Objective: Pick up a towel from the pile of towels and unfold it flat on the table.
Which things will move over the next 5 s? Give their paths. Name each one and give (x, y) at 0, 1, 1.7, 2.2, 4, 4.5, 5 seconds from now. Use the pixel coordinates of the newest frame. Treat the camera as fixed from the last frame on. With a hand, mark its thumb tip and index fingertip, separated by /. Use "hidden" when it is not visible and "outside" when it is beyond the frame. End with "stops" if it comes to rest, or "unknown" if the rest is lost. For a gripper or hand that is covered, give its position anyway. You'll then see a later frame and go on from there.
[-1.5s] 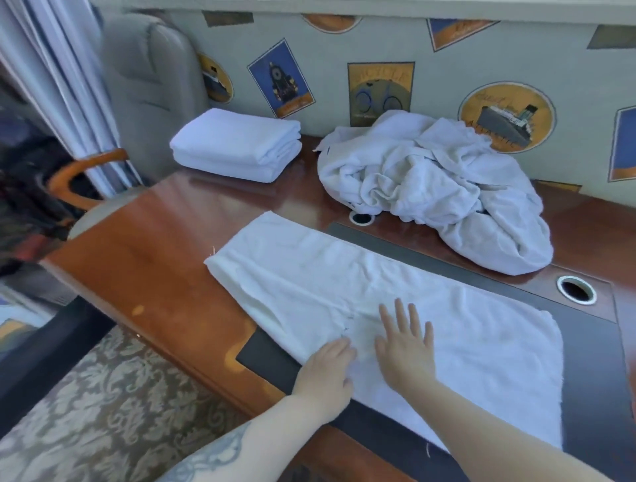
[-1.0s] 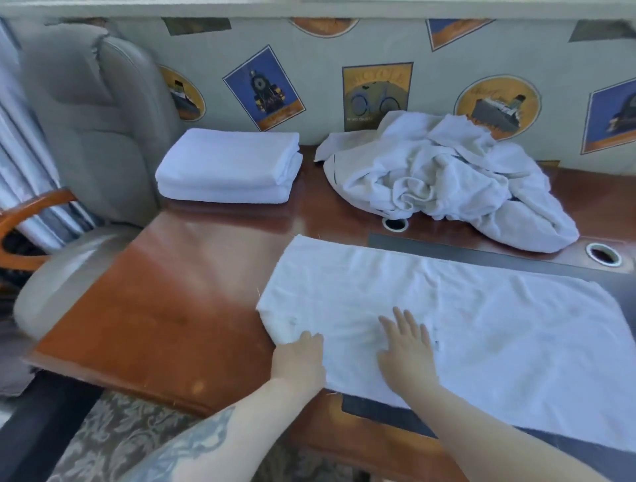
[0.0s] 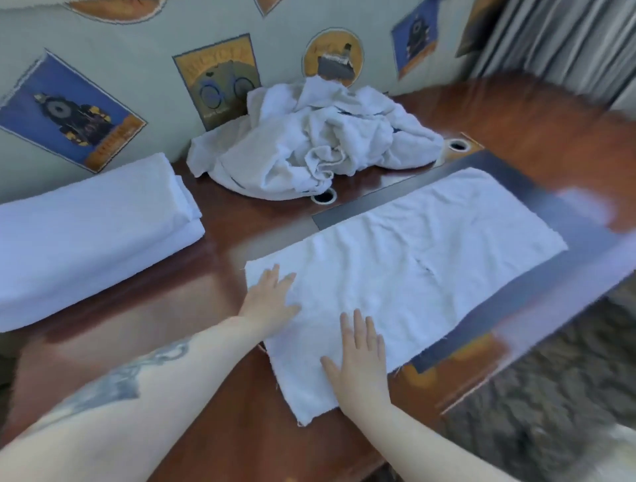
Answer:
small white towel: (402, 278) (402, 278) (481, 225) (476, 225) (398, 266) (371, 283) (349, 297)
left hand: (295, 300)/(290, 270) (416, 306)/(430, 280) (459, 177)/(475, 177) (469, 178)/(467, 180) (294, 215)/(302, 221) unknown
right hand: (323, 350)/(348, 308) (418, 317)/(439, 295) (554, 235)/(563, 235) (546, 241)/(555, 237) (375, 356)/(384, 343) unknown

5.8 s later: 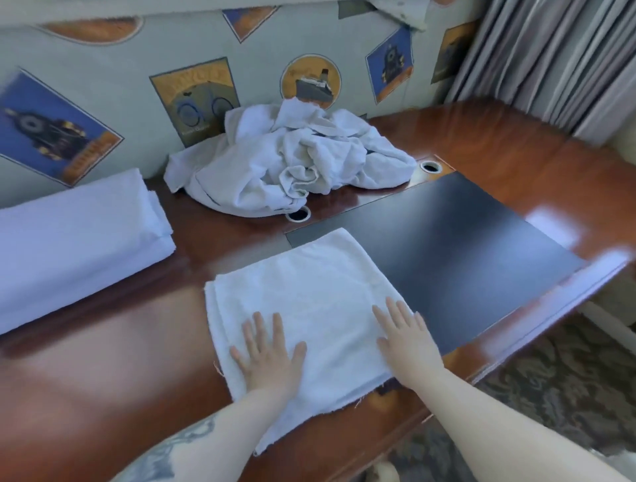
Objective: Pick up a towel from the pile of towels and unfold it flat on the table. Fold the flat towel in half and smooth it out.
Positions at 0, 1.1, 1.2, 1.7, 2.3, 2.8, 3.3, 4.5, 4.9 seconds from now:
small white towel: (308, 323) (308, 323) (308, 323) (321, 316) (366, 329) (374, 326) (352, 294) (332, 287) (326, 287)
left hand: (300, 340)/(270, 313) (225, 300)/(202, 285) (221, 318)/(197, 303) (297, 400)/(298, 413) (359, 384)/(369, 387) (368, 387)/(359, 373) (313, 315)/(310, 303) (252, 290)/(250, 294) (251, 285)/(245, 276)
right hand: (380, 332)/(377, 301) (343, 258)/(351, 238) (362, 267)/(368, 248) (405, 333)/(409, 340) (416, 333)/(417, 335) (436, 334)/(428, 322) (396, 265)/(383, 271) (370, 227)/(377, 236) (370, 232)/(373, 234)

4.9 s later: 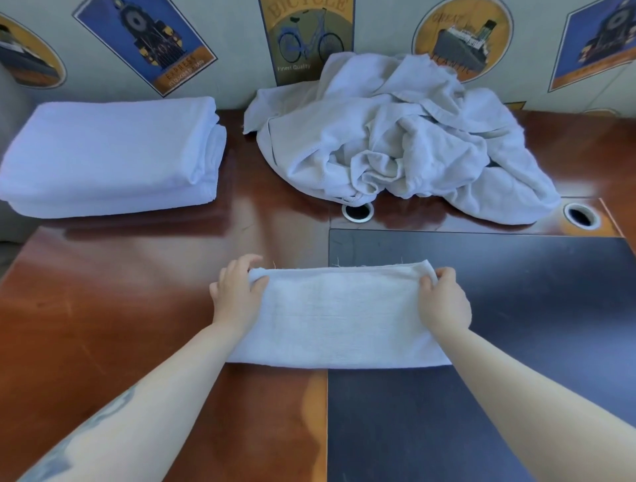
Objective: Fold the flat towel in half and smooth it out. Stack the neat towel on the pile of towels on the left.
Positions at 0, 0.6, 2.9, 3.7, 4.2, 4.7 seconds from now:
small white towel: (340, 316) (333, 308) (53, 138) (106, 131) stops
left hand: (261, 275)/(260, 261) (331, 292)/(327, 258) outside (60, 160)/(71, 157) (79, 208)/(100, 204) (211, 235)/(220, 231)
right hand: (431, 276)/(434, 280) (340, 306)/(341, 273) (129, 127)/(169, 147) (157, 154)/(166, 155) (170, 199)/(166, 194) (315, 240)/(306, 234)

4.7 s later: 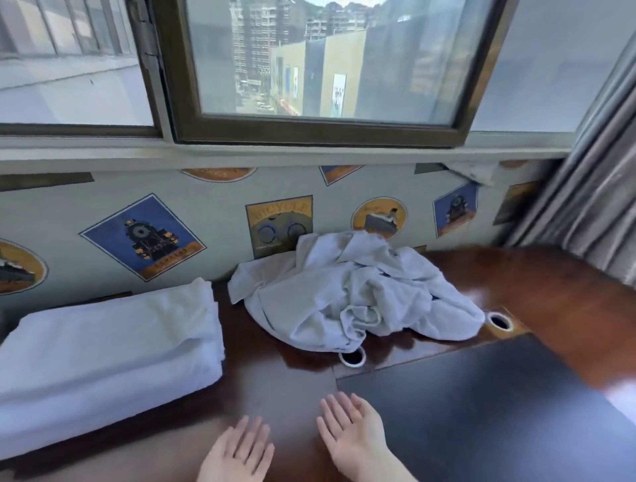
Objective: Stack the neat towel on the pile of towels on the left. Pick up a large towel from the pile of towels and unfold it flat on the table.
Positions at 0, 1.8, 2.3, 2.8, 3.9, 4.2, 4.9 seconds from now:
large white towel: (407, 298) hidden hidden (434, 458) (387, 468) (370, 458) (398, 446)

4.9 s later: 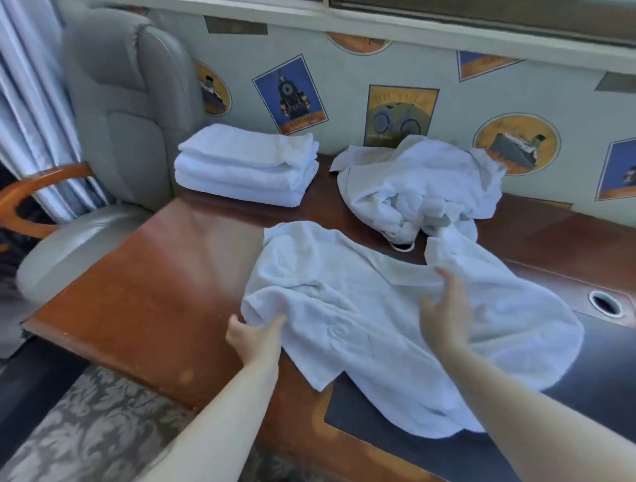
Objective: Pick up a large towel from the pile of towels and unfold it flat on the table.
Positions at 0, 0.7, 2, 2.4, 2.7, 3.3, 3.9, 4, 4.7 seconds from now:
large white towel: (397, 318) (400, 326) (350, 309) (331, 331) (315, 317) (315, 303) (341, 288) (348, 296) (416, 315)
left hand: (289, 312)/(242, 315) (202, 329)/(197, 319) (150, 326)/(156, 311) (238, 301)/(214, 277) (225, 297)/(194, 277) (218, 277)/(192, 253) (501, 401)/(503, 323) (480, 362)/(468, 303) (427, 304)/(424, 307)
right hand: (433, 294)/(444, 269) (269, 400)/(287, 393) (241, 366)/(252, 367) (268, 268)/(250, 256) (263, 224)/(257, 222) (296, 281)/(304, 255) (520, 372)/(517, 356) (513, 369)/(509, 350) (589, 311)/(551, 301)

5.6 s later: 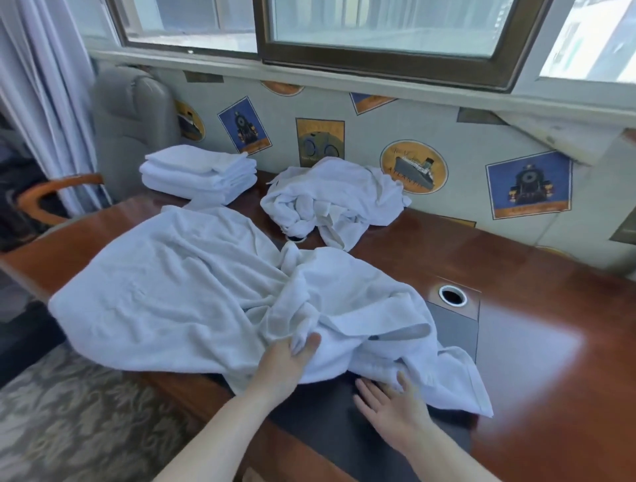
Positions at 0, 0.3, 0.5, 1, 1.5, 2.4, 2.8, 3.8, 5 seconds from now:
large white towel: (263, 298) (273, 296) (279, 295) (300, 307) (336, 334) (362, 321) (373, 333) (372, 319) (430, 385)

